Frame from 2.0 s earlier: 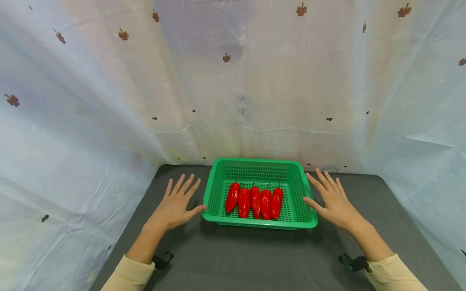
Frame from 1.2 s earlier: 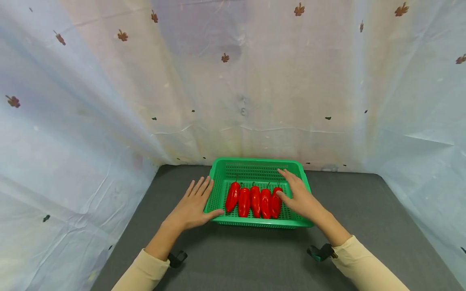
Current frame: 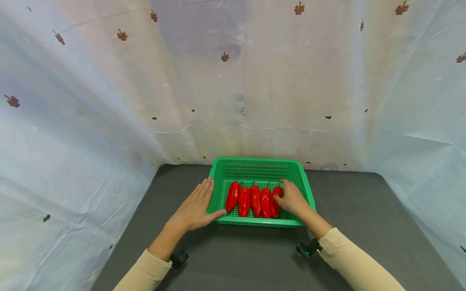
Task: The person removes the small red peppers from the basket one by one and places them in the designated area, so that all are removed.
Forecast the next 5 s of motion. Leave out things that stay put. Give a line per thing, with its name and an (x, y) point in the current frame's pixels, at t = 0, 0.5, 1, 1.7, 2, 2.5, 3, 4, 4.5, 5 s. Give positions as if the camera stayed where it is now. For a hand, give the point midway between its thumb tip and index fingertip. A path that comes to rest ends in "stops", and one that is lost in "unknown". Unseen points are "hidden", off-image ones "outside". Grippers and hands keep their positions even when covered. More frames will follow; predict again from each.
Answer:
small red pepper: (276, 203) (275, 201) (275, 201) (272, 198) (270, 194) (276, 190) (294, 183) (320, 184) (323, 193) (321, 197)
right hand: (274, 190) (273, 193) (272, 195) (267, 188) (266, 185) (272, 179) (293, 171) (319, 173) (320, 183) (318, 188)

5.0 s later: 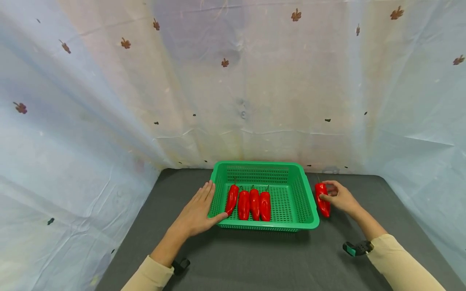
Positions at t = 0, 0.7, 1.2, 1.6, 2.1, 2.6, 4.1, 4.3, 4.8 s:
right hand: (320, 191) (318, 194) (320, 194) (321, 193) (320, 189) (312, 179) (268, 187) (265, 189) (264, 194)

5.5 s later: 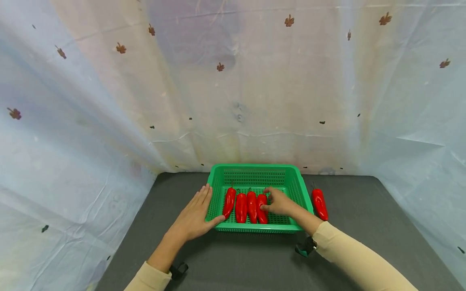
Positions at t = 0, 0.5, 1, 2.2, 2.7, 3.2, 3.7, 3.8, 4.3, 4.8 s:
small red pepper: (261, 209) (262, 209) (262, 209) (262, 204) (261, 200) (262, 197) (265, 194) (267, 193) (277, 191) (290, 188)
right hand: (259, 202) (260, 203) (258, 203) (258, 196) (258, 192) (260, 188) (263, 185) (265, 184) (275, 181) (288, 178)

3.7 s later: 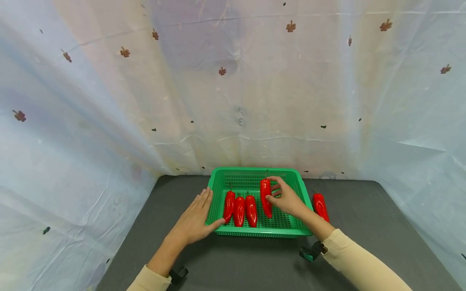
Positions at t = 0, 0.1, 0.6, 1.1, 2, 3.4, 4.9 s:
small red pepper: (266, 198) (267, 197) (278, 196) (292, 193) (316, 192) (334, 207) (332, 211)
right hand: (264, 189) (266, 188) (276, 185) (289, 182) (315, 180) (331, 198) (332, 203)

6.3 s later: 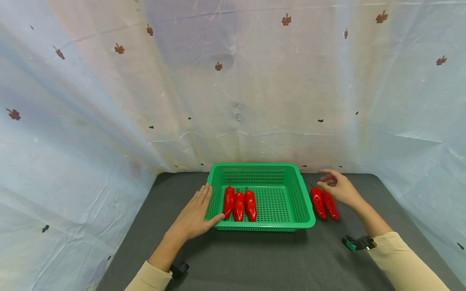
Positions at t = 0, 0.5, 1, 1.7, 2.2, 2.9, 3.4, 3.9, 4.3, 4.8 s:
right hand: (316, 178) (296, 174) (278, 177) (256, 183) (249, 187) (248, 194) (247, 197) stops

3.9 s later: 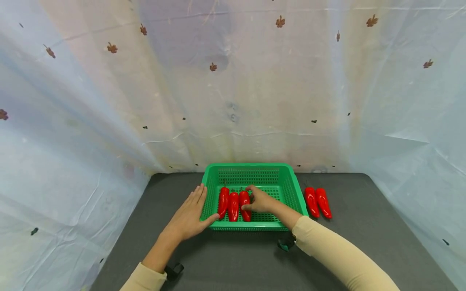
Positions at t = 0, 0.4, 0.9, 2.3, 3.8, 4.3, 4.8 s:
small red pepper: (245, 205) (245, 206) (247, 205) (248, 189) (293, 177) (316, 179) (330, 188)
right hand: (241, 199) (241, 200) (243, 200) (246, 183) (296, 170) (317, 173) (330, 183)

